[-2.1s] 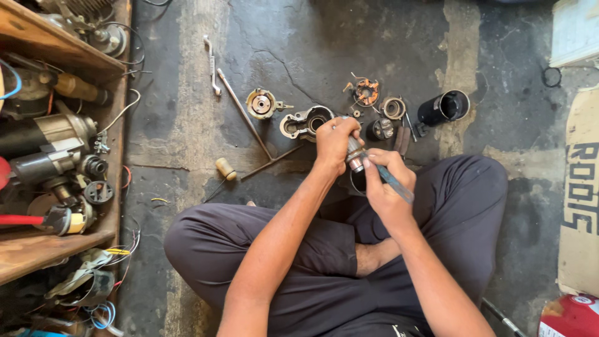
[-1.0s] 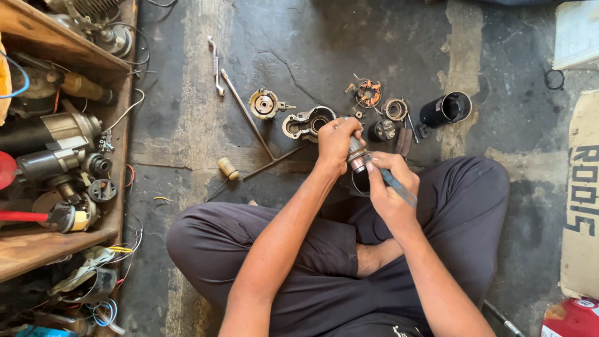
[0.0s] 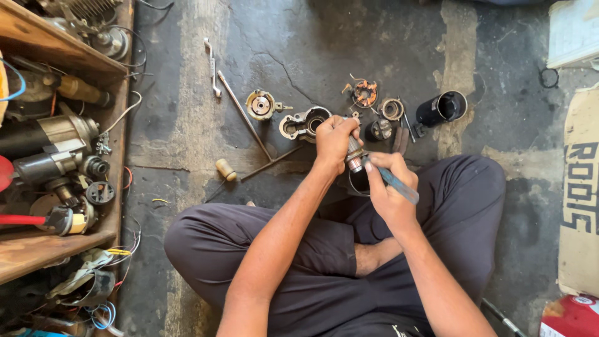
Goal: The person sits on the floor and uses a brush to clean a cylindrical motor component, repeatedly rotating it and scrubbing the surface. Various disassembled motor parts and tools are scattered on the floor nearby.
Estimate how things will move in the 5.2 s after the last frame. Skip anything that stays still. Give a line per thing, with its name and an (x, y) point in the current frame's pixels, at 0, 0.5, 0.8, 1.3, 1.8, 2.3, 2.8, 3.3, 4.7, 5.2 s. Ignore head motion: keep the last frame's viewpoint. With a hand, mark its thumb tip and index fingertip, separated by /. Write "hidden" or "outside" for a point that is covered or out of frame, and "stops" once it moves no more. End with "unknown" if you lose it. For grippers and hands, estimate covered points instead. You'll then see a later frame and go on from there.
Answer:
flat blue-grey metal blade: (395, 182) (390, 177) (391, 182) (394, 175) (394, 172) (393, 175) (390, 176) (392, 180) (390, 192) (399, 205)
right hand: (367, 159)/(374, 158) (367, 161)/(374, 159) (368, 161)/(374, 160) (367, 159)/(373, 157) (368, 163)/(374, 161) (366, 160)/(373, 158) (365, 160)/(372, 158) (365, 159)/(372, 157) (368, 172)/(375, 169) (377, 188)/(385, 185)

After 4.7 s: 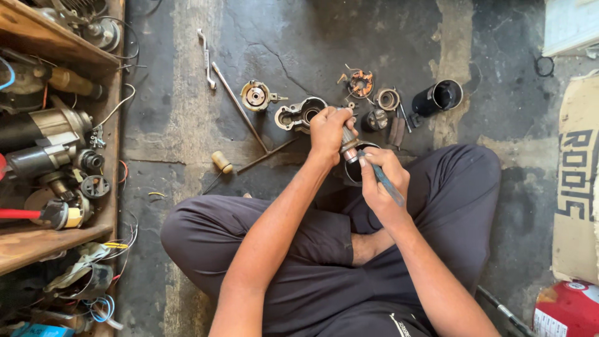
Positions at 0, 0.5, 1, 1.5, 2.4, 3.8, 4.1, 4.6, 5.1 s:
flat blue-grey metal blade: (386, 182) (395, 195) (410, 183) (399, 182) (381, 181) (380, 180) (380, 179) (380, 176) (383, 175)
left hand: (349, 111)/(339, 121) (349, 102)/(336, 114) (367, 120)/(357, 114) (358, 125)/(354, 113) (359, 122)/(348, 123) (358, 119)/(341, 124) stops
right hand: (364, 162)/(370, 159) (373, 179)/(381, 175) (389, 172)/(398, 160) (385, 171)/(391, 155) (370, 169)/(370, 158) (371, 164)/(368, 152) stops

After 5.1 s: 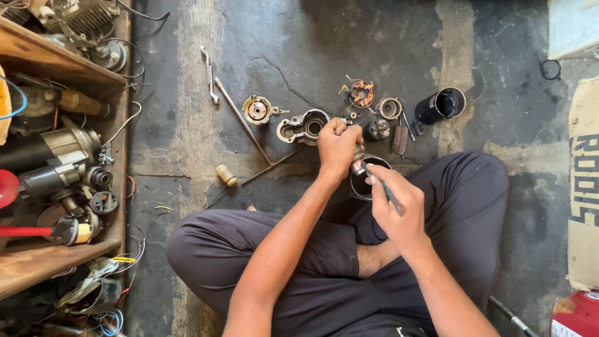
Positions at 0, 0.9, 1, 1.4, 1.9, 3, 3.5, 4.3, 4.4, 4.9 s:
left hand: (357, 133)/(341, 137) (360, 127)/(352, 132) (360, 128)/(350, 129) (361, 130)/(349, 129) (359, 128)/(344, 128) stops
right hand: (372, 177)/(370, 164) (375, 174)/(375, 165) (380, 179)/(383, 169) (373, 180)/(375, 170) (373, 174)/(373, 165) (368, 173)/(370, 168) (371, 171)/(372, 165) (371, 175)/(372, 168) (370, 176)/(371, 170) (371, 179)/(372, 173)

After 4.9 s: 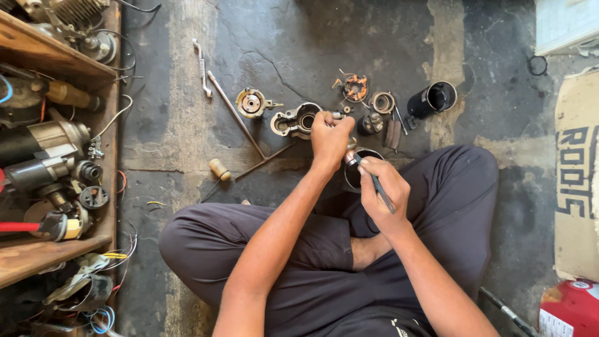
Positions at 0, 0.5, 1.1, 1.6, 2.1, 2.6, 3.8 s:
flat blue-grey metal blade: (376, 184) (390, 177) (379, 179) (375, 179) (378, 172) (375, 169) (377, 184)
right hand: (365, 171)/(367, 165) (372, 167)/(379, 155) (367, 170)/(365, 160) (362, 164)/(360, 157) (362, 159)/(362, 153) (364, 161)/(364, 155) (366, 167)/(367, 161)

